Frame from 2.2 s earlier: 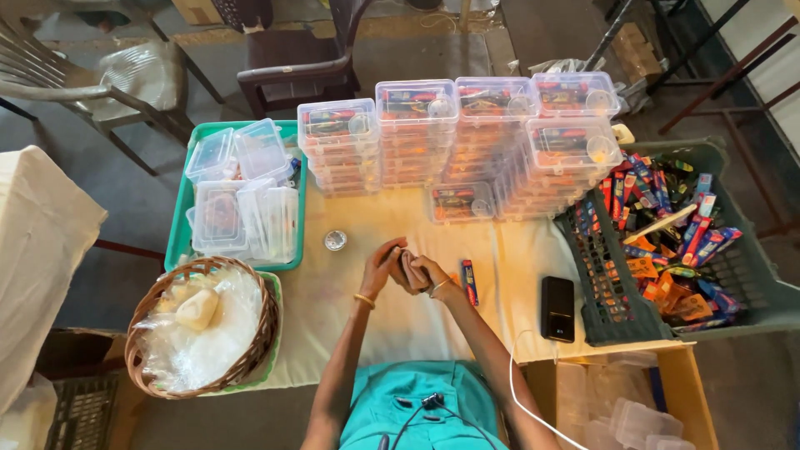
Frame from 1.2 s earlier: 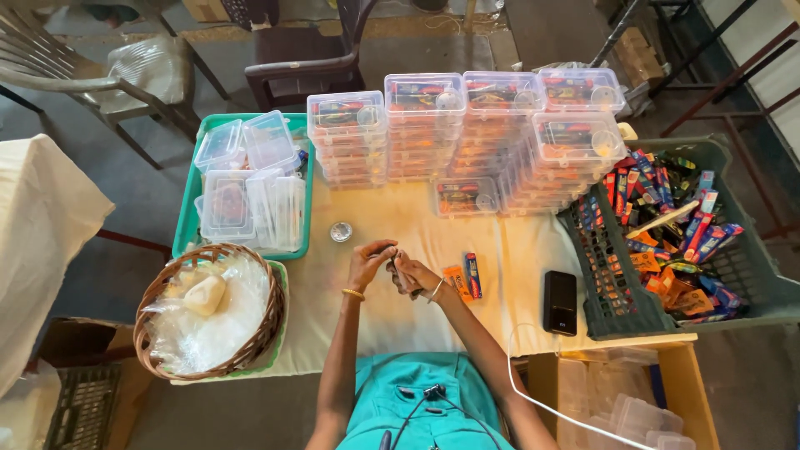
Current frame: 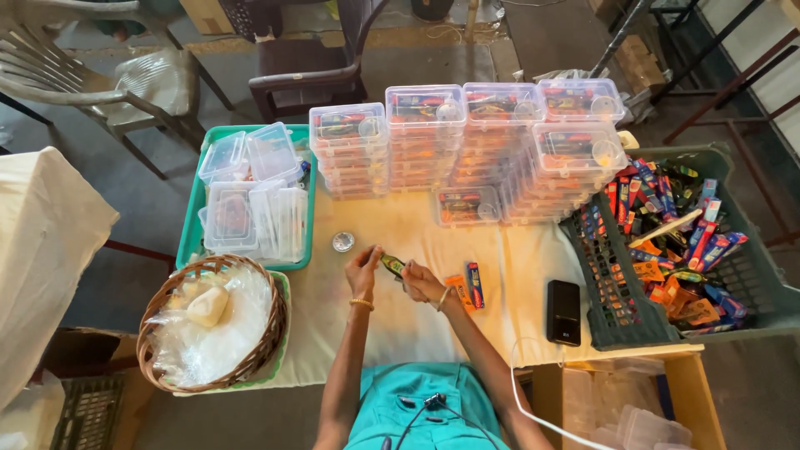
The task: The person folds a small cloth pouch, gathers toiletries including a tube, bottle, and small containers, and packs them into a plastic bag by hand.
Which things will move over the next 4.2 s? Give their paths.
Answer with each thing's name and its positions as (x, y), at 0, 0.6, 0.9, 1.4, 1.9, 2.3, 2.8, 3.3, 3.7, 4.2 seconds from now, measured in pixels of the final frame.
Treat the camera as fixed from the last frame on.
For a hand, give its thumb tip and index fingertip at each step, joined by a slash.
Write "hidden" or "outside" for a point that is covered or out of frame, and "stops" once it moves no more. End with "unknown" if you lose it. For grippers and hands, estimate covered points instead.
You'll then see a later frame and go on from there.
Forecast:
black and green sachet: (392, 264) (403, 262) (386, 248) (391, 259) (396, 271) (394, 272) (388, 271) (392, 268) (390, 263) (398, 262)
small folded brown cloth: (406, 281) (416, 279) (408, 281) (402, 259) hidden hidden hidden hidden (404, 270) (404, 275)
left hand: (379, 247)/(378, 246) (398, 255)/(391, 243) (390, 260)/(389, 254) (396, 264)/(401, 274) (382, 260)/(395, 271) (376, 258)/(396, 269) (373, 253)/(395, 267) (382, 249)/(377, 236) (373, 241)/(374, 230) (387, 239)/(383, 235)
right hand: (400, 271)/(403, 274) (421, 258)/(420, 259) (409, 261)/(408, 260) (402, 264)/(398, 249) (404, 261)/(400, 252) (403, 261)/(399, 251) (399, 260)/(397, 255) (401, 260)/(399, 258) (406, 255)/(403, 264) (409, 254)/(402, 260)

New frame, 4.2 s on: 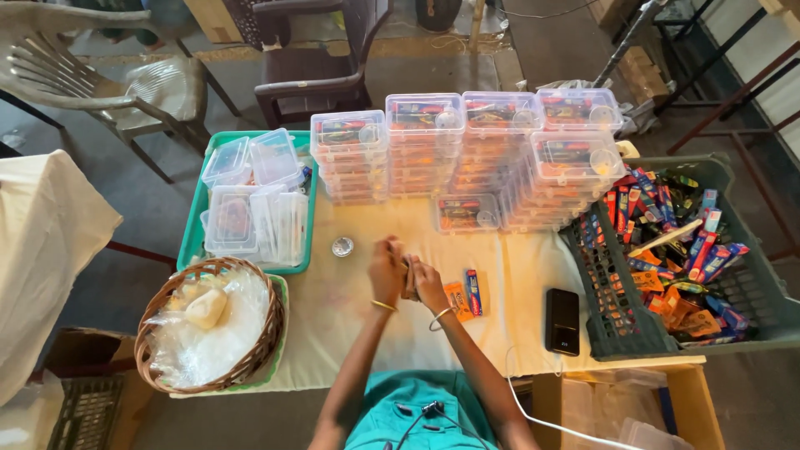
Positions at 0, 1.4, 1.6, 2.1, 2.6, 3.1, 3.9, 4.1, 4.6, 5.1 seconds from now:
black and green sachet: (404, 266) (414, 265) (429, 269) (421, 272) (413, 262) (400, 247) (417, 274) (410, 279) (401, 274) (400, 283)
small folded brown cloth: (410, 279) (437, 270) (448, 268) (437, 273) (431, 266) (439, 256) (427, 250) (424, 256) (418, 272) (411, 288)
left hand: (393, 242)/(389, 238) (406, 256)/(407, 262) (420, 265)/(419, 267) (415, 260)/(413, 275) (408, 252)/(407, 256) (400, 252)/(409, 256) (404, 260)/(423, 269) (399, 254)/(413, 279) (391, 255)/(395, 255) (379, 253)/(385, 253)
right hand: (415, 258)/(408, 264) (446, 254)/(440, 263) (456, 252)/(446, 266) (444, 254)/(440, 264) (436, 253)/(433, 252) (441, 254)/(444, 241) (424, 251)/(424, 236) (413, 277)/(412, 255) (411, 261)/(407, 262) (406, 265)/(401, 274)

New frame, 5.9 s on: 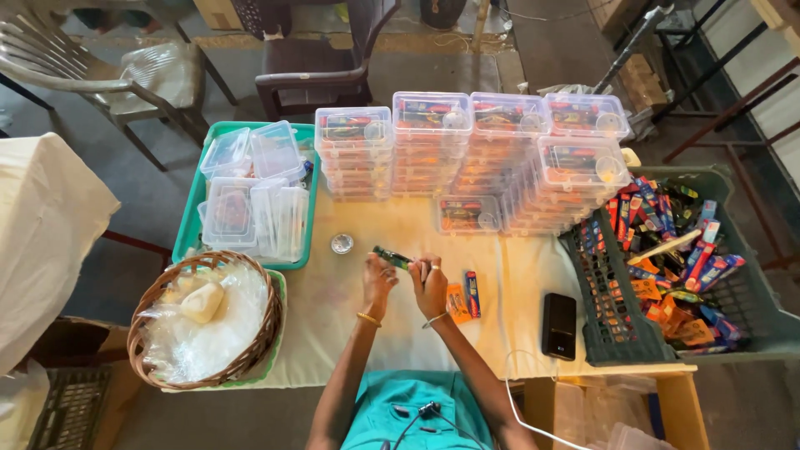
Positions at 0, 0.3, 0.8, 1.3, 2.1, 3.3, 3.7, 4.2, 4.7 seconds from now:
black and green sachet: (392, 257) (376, 253) (397, 255) (410, 277) (398, 286) hidden (413, 271) (420, 279) (414, 280)
small folded brown cloth: (422, 270) (408, 279) hidden hidden (414, 293) (414, 250) (421, 281) (427, 269) (423, 277)
left hand: (374, 254)/(383, 260) (378, 257)/(392, 253) (378, 255)/(396, 268) (414, 276)/(411, 285) (387, 257)/(391, 258) (391, 259)/(403, 278) (416, 276)/(412, 287) (410, 268)/(414, 275) (400, 265)/(403, 284)
right hand: (410, 263)/(419, 259) (402, 276)/(401, 262) (405, 278)/(403, 255) (416, 267)/(415, 274) (404, 268)/(403, 298) (404, 273)/(404, 252) (425, 263)/(424, 276) (443, 257)/(434, 274) (432, 268)/(425, 262)

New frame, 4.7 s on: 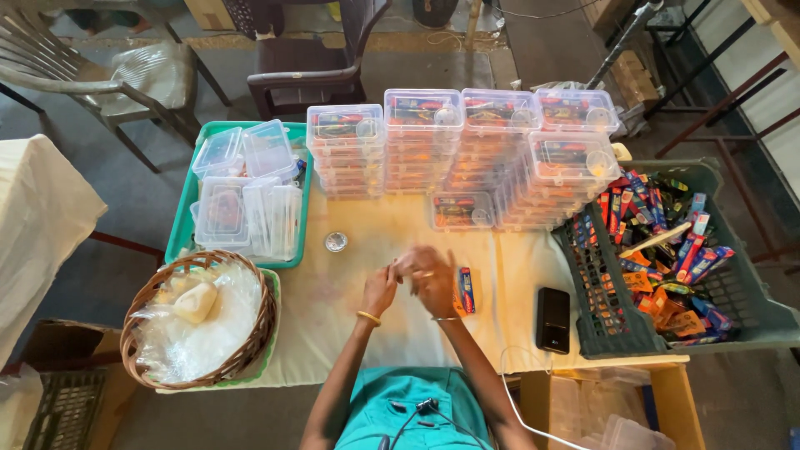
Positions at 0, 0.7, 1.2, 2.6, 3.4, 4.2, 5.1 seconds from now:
black and green sachet: (411, 276) (404, 278) (388, 264) hidden (429, 266) (436, 257) (395, 276)
left hand: (396, 262)/(400, 281) (400, 271)/(395, 270) (392, 262)/(393, 255) (402, 279)/(397, 284) (419, 287)/(420, 264) (400, 275)/(404, 285) (385, 265)/(381, 268)
right hand: (427, 264)/(421, 258) (415, 260)/(411, 289) (407, 265)/(405, 262) (408, 264)/(408, 278) (437, 253)/(420, 252) (435, 255)/(425, 265) (401, 277)/(410, 269)

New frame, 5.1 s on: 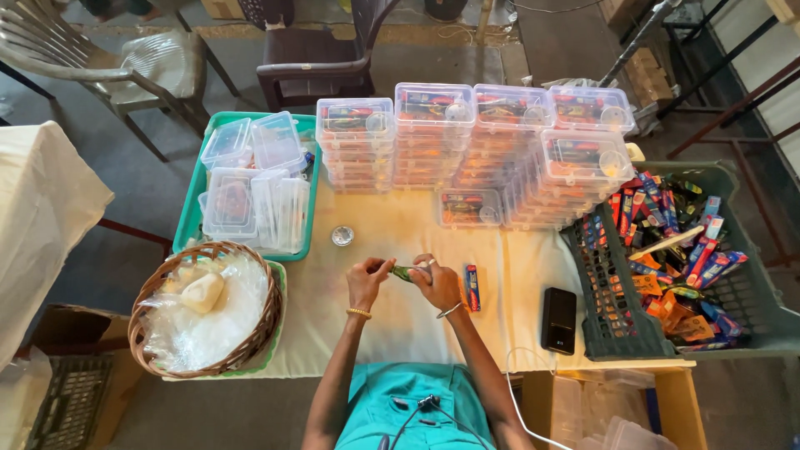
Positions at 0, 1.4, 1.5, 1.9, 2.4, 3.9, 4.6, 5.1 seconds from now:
black and green sachet: (401, 271) (336, 252) stops
orange sachet: hidden hidden hidden (401, 258) (408, 269) (399, 277) hidden hidden
small folded brown cloth: (424, 270) (446, 279) (440, 277) (436, 245) (420, 260) (403, 247) hidden hidden
left hand: (392, 260)/(388, 262) (389, 276)/(393, 271) (395, 273)/(403, 270) (385, 250)/(408, 242) (393, 255)/(421, 246) (384, 250)/(409, 263) (347, 248)/(391, 239) (360, 246)/(393, 247)
right hand: (408, 272)/(417, 264) (443, 284)/(446, 275) (436, 280)/(443, 266) (443, 253)/(434, 231) (421, 245)/(427, 228) (402, 246)/(399, 244) (378, 276)/(369, 264) (382, 266)/(377, 250)

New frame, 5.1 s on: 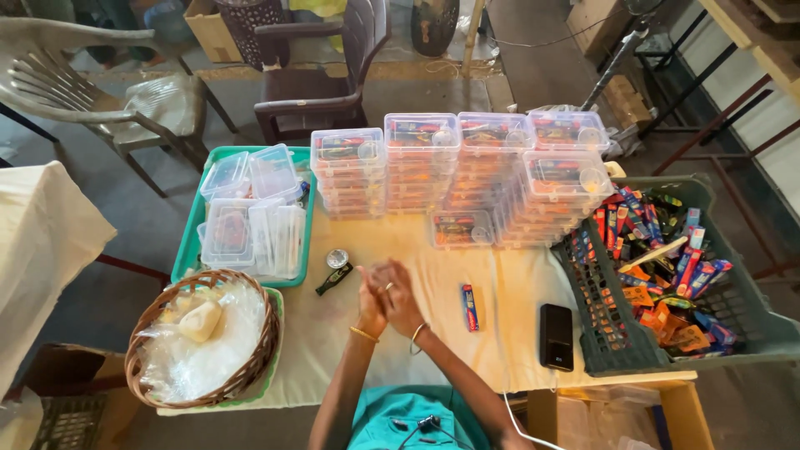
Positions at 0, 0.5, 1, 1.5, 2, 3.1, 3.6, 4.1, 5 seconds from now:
orange sachet: hidden hidden (387, 282) (389, 293) (388, 302) hidden (387, 306) (378, 291) (382, 281)
small folded brown cloth: hidden hidden (407, 281) (393, 269) (387, 277) hidden hidden hidden (398, 294)
left hand: (358, 268)/(390, 268) (381, 271)/(398, 268) (389, 283)/(384, 273) (370, 272)/(401, 262) (361, 280)/(400, 273) (374, 277)/(389, 278) (389, 283)/(402, 280) (385, 287)/(388, 282) (379, 279)/(382, 275)
right hand: (379, 286)/(375, 271) (388, 279)/(389, 266) (405, 277)/(403, 267) (396, 274)/(397, 256) (390, 280)/(389, 266) (386, 289)/(380, 280) (387, 285)/(387, 270) (394, 287)/(391, 267) (400, 280)/(399, 284)

